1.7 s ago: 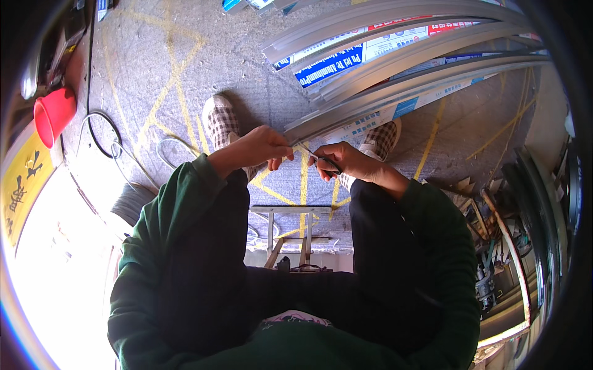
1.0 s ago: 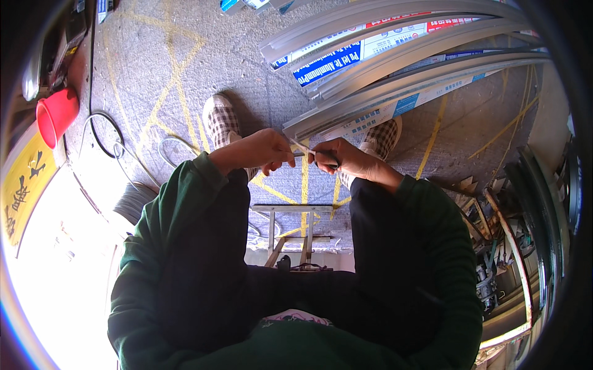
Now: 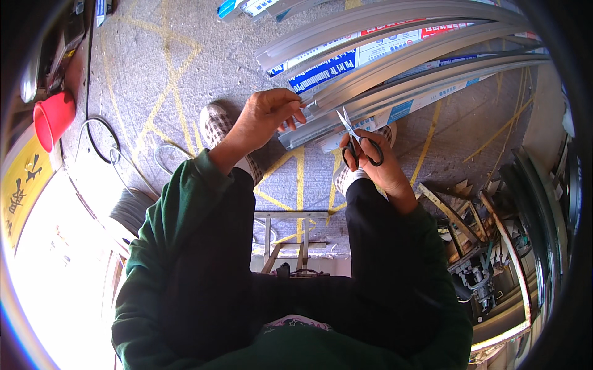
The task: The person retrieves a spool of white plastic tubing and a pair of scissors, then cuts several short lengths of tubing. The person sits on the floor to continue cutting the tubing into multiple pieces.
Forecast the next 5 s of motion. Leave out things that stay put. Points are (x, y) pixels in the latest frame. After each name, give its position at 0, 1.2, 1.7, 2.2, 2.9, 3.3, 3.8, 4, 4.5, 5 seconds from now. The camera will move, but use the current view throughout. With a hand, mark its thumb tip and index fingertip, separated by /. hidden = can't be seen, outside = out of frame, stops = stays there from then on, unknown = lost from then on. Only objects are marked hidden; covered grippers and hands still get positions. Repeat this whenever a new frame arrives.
black-handled scissors: (354, 138) (354, 138) (355, 135) (356, 136) (355, 137) (347, 137) (338, 127) (359, 118) (426, 80) (347, 125)
grey-white flexible tubing strip: (304, 105) (189, 49) (294, 104) (297, 108) (302, 113) (304, 110) (309, 108) (311, 109) (304, 105) (307, 101)
left hand: (297, 105)/(304, 108) (204, 48)/(200, 44) (297, 108)/(293, 102) (303, 112)/(303, 109) (303, 114)/(303, 111) (305, 112)/(298, 110) (310, 110)/(298, 109) (310, 115)/(297, 110) (304, 107)/(297, 108) (303, 100)/(311, 107)
right hand: (365, 140)/(343, 141) (364, 139)/(342, 138) (364, 137)/(343, 136) (365, 136)/(344, 138) (365, 136)/(344, 139) (352, 132)/(339, 143) (341, 118)/(330, 135) (364, 107)/(351, 119) (432, 66)/(415, 75) (351, 114)/(339, 131)

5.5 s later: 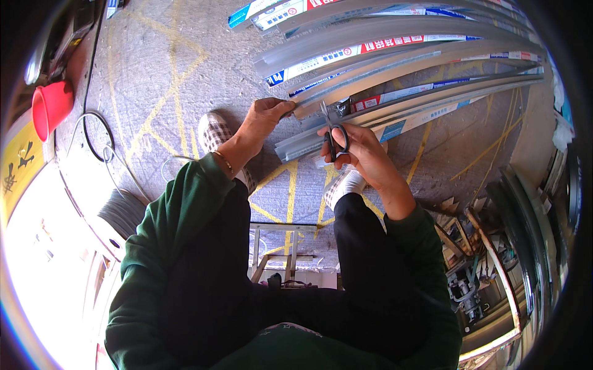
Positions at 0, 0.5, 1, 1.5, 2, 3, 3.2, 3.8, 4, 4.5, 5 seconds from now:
black-handled scissors: (332, 131) (326, 127) (423, 87) (360, 112) (423, 86) (391, 98) (388, 96) (387, 104) (388, 105) (368, 115) (360, 117)
grey-white flexible tubing strip: (294, 109) (269, 120) (279, 111) (290, 110) (350, 83) (323, 109) (323, 109) (323, 109) (323, 109) (323, 109) (351, 84)
aluminium profile with blue label: (401, 66) (407, 66) (407, 66) (407, 66) (439, 58) (440, 58) (440, 58) (440, 58) (440, 58) (440, 58) (428, 62)
plain grey aluminium profile: (374, 30) (374, 30) (374, 30) (374, 30) (374, 30) (407, 28) (397, 27) (387, 12) (378, 16) (372, 17) (372, 17)
left hand: (291, 103)/(296, 110) (269, 103)/(267, 106) (274, 108)/(272, 104) (294, 114)/(289, 93) (312, 112)/(311, 90) (329, 54)/(328, 22) (338, 55)/(339, 29) (320, 58)/(314, 29) (322, 52)/(318, 23) (326, 63)/(330, 33) (326, 101)/(329, 81)
right hand: (337, 127)/(323, 136) (331, 120)/(316, 131) (428, 77)/(414, 79) (368, 104)/(350, 111) (426, 75)/(413, 81) (401, 92)/(378, 95) (398, 92)/(376, 95) (399, 99)/(376, 100) (399, 101)/(378, 103) (380, 109)/(358, 115) (367, 105)/(351, 114)

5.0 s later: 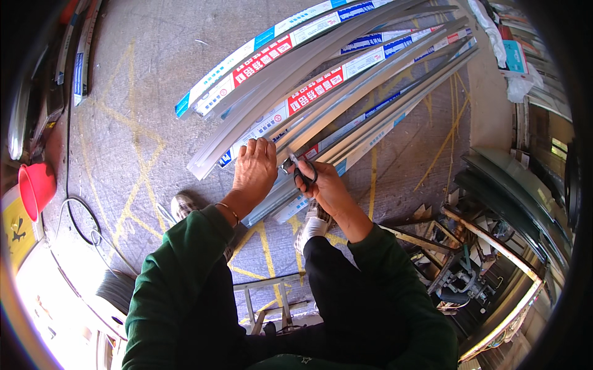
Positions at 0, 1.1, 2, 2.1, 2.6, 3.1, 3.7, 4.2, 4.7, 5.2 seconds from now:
black-handled scissors: (301, 171) (327, 146) (361, 110) (361, 111) (325, 146) (276, 200) (273, 194) (266, 190) (271, 195) (247, 180)
grey-white flexible tubing strip: (275, 153) (276, 148) (291, 145) (290, 146) (224, 193) (235, 189) (233, 186) (234, 186) (223, 196) (114, 222)
aluminium profile with blue label: (352, 97) (353, 96) (374, 85) (374, 86) (330, 111) stops
left hand: (272, 164)/(269, 146) (272, 172)/(269, 147) (272, 172)/(269, 149) (272, 172)/(269, 149) (246, 198)/(227, 177) (244, 187)/(247, 189) (244, 181)/(251, 189) (243, 181)/(251, 189) (235, 191)/(241, 199) (165, 178)/(172, 171)
right hand: (304, 159)/(294, 170) (334, 136)/(317, 146) (362, 101)/(355, 108) (362, 101)/(355, 107) (332, 137)/(318, 151) (275, 192)/(271, 206) (269, 192)/(270, 203) (264, 183)/(263, 198) (266, 194)/(269, 206) (234, 196)/(230, 175)

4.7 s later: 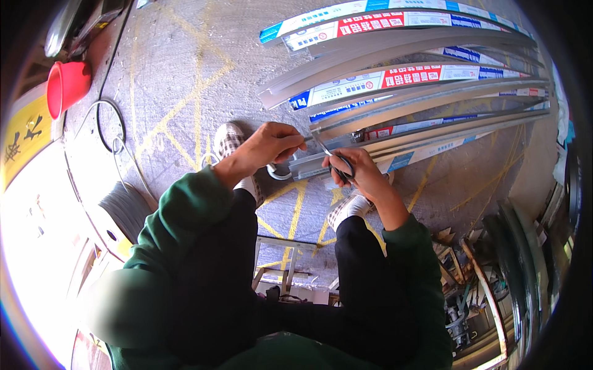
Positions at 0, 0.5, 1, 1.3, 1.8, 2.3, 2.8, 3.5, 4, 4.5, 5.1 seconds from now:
black-handled scissors: (335, 158) (336, 133) (360, 100) (477, 117) (312, 142) (288, 199) (309, 167) (318, 156) stops
grey-white flexible tubing strip: (306, 140) (260, 92) (309, 112) (163, 152) (285, 177) (210, 130) (130, 112) (258, 100) stops
left hand: (301, 140)/(302, 151) (247, 94)/(260, 88) (271, 150)/(273, 147) (137, 104)/(156, 110) (280, 192)/(285, 194) (175, 82)/(192, 80) (98, 78)/(116, 63) (254, 103)/(259, 110) (258, 107)/(263, 111) (259, 107)/(264, 113) (256, 103)/(260, 105)
right hand: (331, 155)/(327, 168) (315, 145)/(315, 121) (343, 112)/(346, 88) (479, 103)/(482, 91) (298, 157)/(297, 138) (291, 213)/(280, 200) (308, 175)/(301, 161) (310, 169)/(309, 156) (309, 169)/(309, 156) (309, 169)/(308, 155) (308, 167)/(305, 150)

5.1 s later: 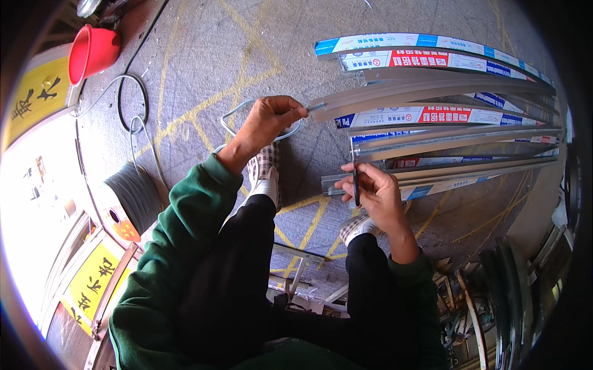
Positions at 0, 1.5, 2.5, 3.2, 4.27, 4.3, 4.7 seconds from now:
black-handled scissors: (356, 175) (432, 106) (469, 113) (418, 161) (419, 156) (417, 155) (390, 144)
grey-white flexible tubing strip: (308, 110) (310, 108) (359, 109) (358, 140) (324, 119) stops
plain grey aluminium profile: (429, 89) (429, 89) (443, 100) (461, 123) (458, 115) stops
left hand: (303, 113)/(306, 116) (305, 112)/(304, 112) (351, 126)/(357, 102) (350, 160)/(352, 138) (314, 137)/(323, 116) stops
right hand: (345, 186)/(344, 169) (446, 105)/(419, 104) (476, 107)/(457, 105) (429, 158)/(410, 159) (435, 155)/(412, 154) (431, 155)/(408, 154) (402, 141)/(382, 148)

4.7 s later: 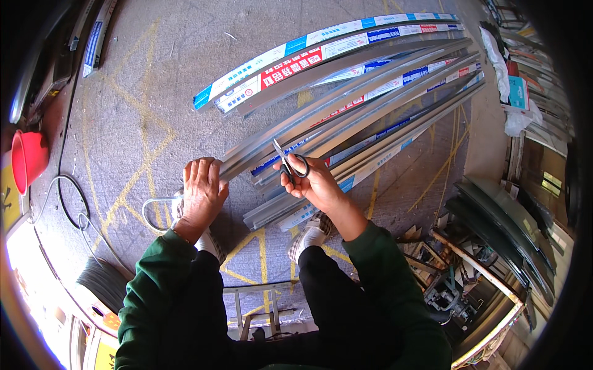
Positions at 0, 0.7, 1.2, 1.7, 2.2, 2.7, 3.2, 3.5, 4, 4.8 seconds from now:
black-handled scissors: (286, 162) (388, 92) (332, 136) (317, 138) (348, 118) (358, 110) (331, 132) (296, 160) (284, 183) (253, 224)
grey-white flexible tubing strip: (223, 166) (224, 167) (222, 165) (221, 166) (224, 167) (222, 167) (229, 170) (234, 175) (229, 180) (213, 201)
plain grey aluminium profile: (334, 105) (351, 96) (339, 98) (346, 98) (352, 97) (349, 99) (355, 91) (357, 98) (360, 97) (303, 127)
left hand: (222, 183)/(220, 162) (219, 184)/(218, 163) (221, 185)/(219, 162) (219, 185)/(218, 162) (219, 185)/(218, 163) (220, 186)/(218, 164) (228, 189)/(224, 168) (233, 195)/(229, 174) (232, 199)/(225, 176) (210, 206)/(213, 212)
right hand: (295, 154)/(281, 168) (385, 81)/(380, 89) (342, 129)/(323, 136) (324, 134)/(309, 142) (354, 112)/(339, 119) (364, 105)/(352, 109) (340, 127)/(321, 133) (304, 156)/(287, 165) (289, 179)/(274, 187) (249, 226)/(249, 231)

